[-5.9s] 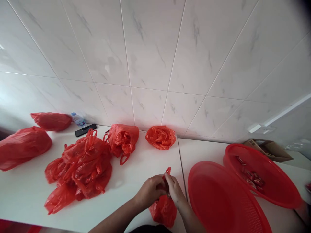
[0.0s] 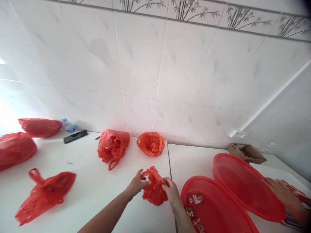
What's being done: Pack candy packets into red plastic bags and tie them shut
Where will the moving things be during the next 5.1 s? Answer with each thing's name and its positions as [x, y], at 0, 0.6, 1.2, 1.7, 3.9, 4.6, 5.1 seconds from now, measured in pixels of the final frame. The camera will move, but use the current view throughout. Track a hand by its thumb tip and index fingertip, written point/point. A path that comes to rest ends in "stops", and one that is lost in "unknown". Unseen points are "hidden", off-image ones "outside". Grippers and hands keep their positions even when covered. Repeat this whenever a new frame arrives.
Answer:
red plastic bag: [154, 186] [147, 193] [142, 168] [143, 169] hidden [152, 181] [151, 182]
handful of red candy packets: [194, 219] [194, 219] [194, 219] [194, 219] [194, 219] [189, 203] [189, 201]
left hand: [149, 181]/[145, 171] [145, 168]/[144, 172] [133, 174]/[130, 181] [134, 191]/[133, 198] unknown
right hand: [163, 187]/[160, 183] [158, 181]/[155, 179] [159, 167]/[158, 162] unknown

